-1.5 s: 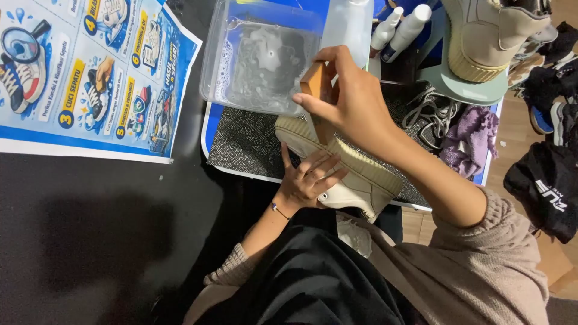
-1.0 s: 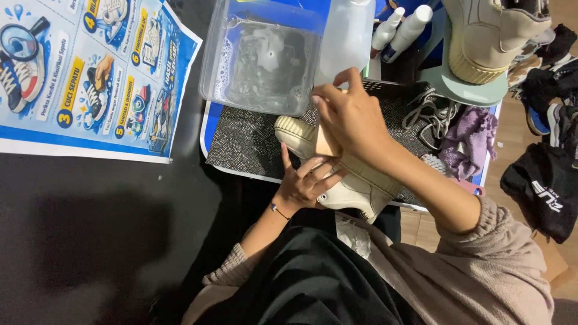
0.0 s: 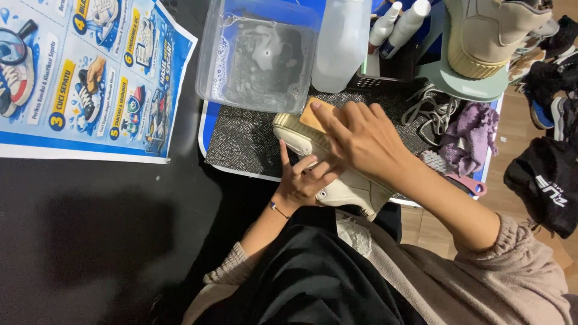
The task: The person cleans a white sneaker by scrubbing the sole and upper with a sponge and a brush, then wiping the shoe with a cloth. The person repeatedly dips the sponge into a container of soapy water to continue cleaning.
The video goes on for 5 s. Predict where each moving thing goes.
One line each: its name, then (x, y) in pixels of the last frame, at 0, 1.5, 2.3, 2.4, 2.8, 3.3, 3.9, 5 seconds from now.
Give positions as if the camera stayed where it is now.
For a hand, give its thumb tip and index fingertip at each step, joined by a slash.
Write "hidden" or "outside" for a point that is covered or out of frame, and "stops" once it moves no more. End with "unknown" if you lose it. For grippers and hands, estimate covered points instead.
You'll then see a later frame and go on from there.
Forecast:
wooden scrub brush: (327, 122) (314, 106) (321, 111) (317, 126) (347, 121) (315, 101) (322, 123) (331, 113)
left hand: (339, 203)/(338, 171) (347, 197)/(338, 171) (346, 169)/(344, 167) (336, 168)/(341, 168) (340, 173)/(336, 170) (348, 181)/(341, 169) (341, 166)/(343, 165) (348, 185)/(344, 167)
right hand: (330, 137)/(317, 106) (308, 122)/(303, 102) (316, 126)/(323, 118) (312, 145)/(316, 134) (341, 138)/(335, 117) (304, 115)/(308, 110) (316, 141)/(319, 134) (326, 128)/(325, 117)

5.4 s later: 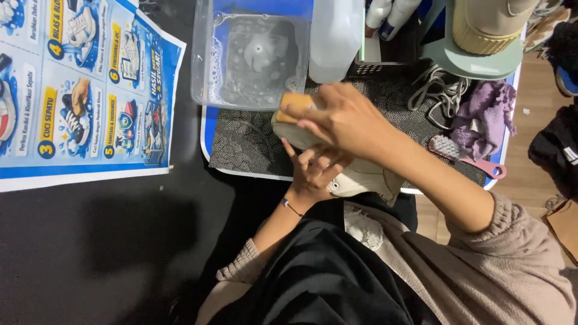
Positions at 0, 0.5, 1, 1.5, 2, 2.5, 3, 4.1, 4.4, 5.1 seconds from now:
wooden scrub brush: (305, 109) (332, 112) (364, 132) (353, 122) (382, 141) (378, 137) (395, 143) (399, 133) (413, 150) (380, 124)
left hand: (357, 176)/(346, 163) (356, 179)/(340, 166) (360, 179)/(350, 160) (361, 184)/(351, 160) (367, 192)/(359, 153) (370, 192)/(359, 155) (363, 182)/(359, 154) (368, 184)/(362, 151) stops
right hand: (303, 121)/(305, 112) (325, 132)/(326, 117) (355, 153)/(347, 126) (347, 139)/(333, 112) (386, 156)/(366, 136) (378, 153)/(358, 128) (391, 161)/(378, 136) (399, 153)/(384, 127) (405, 170)/(399, 146) (376, 143)/(363, 118)

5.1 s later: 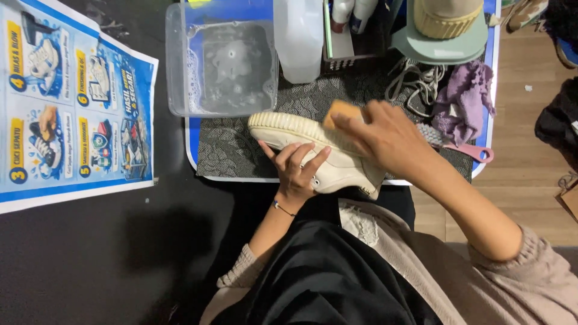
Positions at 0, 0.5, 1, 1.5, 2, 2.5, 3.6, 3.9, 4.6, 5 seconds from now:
wooden scrub brush: (351, 118) (366, 128) (370, 126) (360, 125) (297, 110) (313, 114) (356, 128) (303, 116) (257, 106) (293, 114)
left hand: (344, 181)/(336, 149) (346, 189)/(334, 149) (345, 176)/(338, 147) (342, 176)/(339, 147) (336, 172)/(327, 158) (332, 172)/(329, 155) (339, 179)/(336, 150) (330, 176)/(329, 156) (326, 168)/(326, 155) (325, 162)/(325, 156)
right hand: (350, 137)/(335, 114) (365, 146)/(351, 125) (365, 147)/(356, 122) (357, 146)/(348, 120) (291, 133)/(275, 99) (313, 134)/(293, 106) (355, 144)/(337, 123) (300, 135)/(281, 114) (250, 125)/(250, 115) (294, 131)/(288, 117)

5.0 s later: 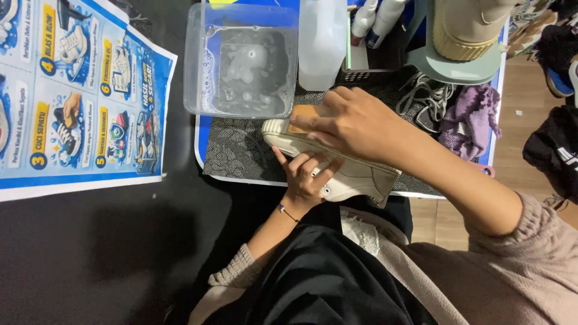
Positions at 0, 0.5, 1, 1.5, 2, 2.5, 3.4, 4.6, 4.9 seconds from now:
wooden scrub brush: (314, 119) (281, 104) (283, 108) (297, 114) (313, 127) (324, 132) (325, 128) (367, 147) (385, 149)
left hand: (341, 169)/(340, 163) (343, 188)/(343, 162) (342, 174)/(338, 164) (341, 172)/(336, 164) (339, 168)/(328, 172) (340, 174)/(331, 172) (344, 179)/(330, 174) (354, 184)/(354, 158) (358, 186)/(356, 156)
right hand: (314, 136)/(308, 122) (264, 115)/(272, 106) (275, 126)/(279, 116) (292, 129)/(296, 122) (308, 148)/(306, 135) (317, 151)/(315, 136) (319, 149)/(304, 119) (361, 168)/(355, 149) (380, 166)/(369, 144)

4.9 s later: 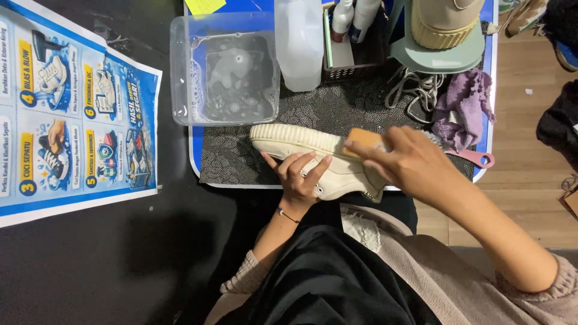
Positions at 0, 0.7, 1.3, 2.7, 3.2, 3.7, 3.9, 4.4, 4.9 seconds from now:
wooden scrub brush: (370, 145) (409, 142) (368, 132) (371, 129) (328, 121) (324, 128) (352, 137) (375, 149) (339, 132)
left hand: (342, 186)/(338, 156) (341, 177)/(342, 153) (345, 185)/(342, 155) (346, 183)/(343, 155) (338, 178)/(337, 161) (337, 177)/(328, 168) (341, 183)/(336, 162) (345, 180)/(340, 155) (341, 185)/(335, 163)
right hand: (367, 163)/(354, 142) (400, 160)/(395, 130) (363, 148)/(359, 124) (368, 147)/(359, 130) (323, 144)/(308, 120) (318, 153)/(302, 127) (352, 157)/(337, 137) (371, 169)/(357, 146) (335, 156)/(322, 133)

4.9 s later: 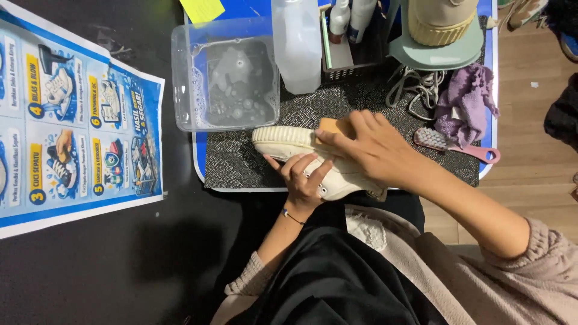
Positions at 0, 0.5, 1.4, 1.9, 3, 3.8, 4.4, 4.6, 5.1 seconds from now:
white sneaker: (330, 166) (329, 172) (327, 164) (334, 170) (330, 171) (331, 170) (330, 169) (330, 168) (330, 181)
wooden scrub brush: (341, 133) (287, 127) (288, 111) (358, 122) (367, 120) stops
purple cloth: (466, 105) (466, 105) (466, 105) (466, 105) (491, 110) (450, 138) (384, 144) (371, 155) (344, 151)
left hand: (344, 185)/(338, 163) (339, 181)/(322, 174) (338, 185)/(337, 164) (329, 196)/(341, 171) (324, 213)/(331, 171) (335, 199)/(336, 169) (334, 199)/(338, 167) (333, 201)/(338, 167) (324, 184)/(323, 172)
right hand: (338, 156)/(324, 134) (285, 151)/(267, 132) (284, 103)/(266, 99) (361, 119)/(349, 96) (520, 111)/(516, 105) (456, 120)/(473, 98) (387, 156)/(379, 142) (382, 171)/(373, 151) (362, 155)/(342, 146)

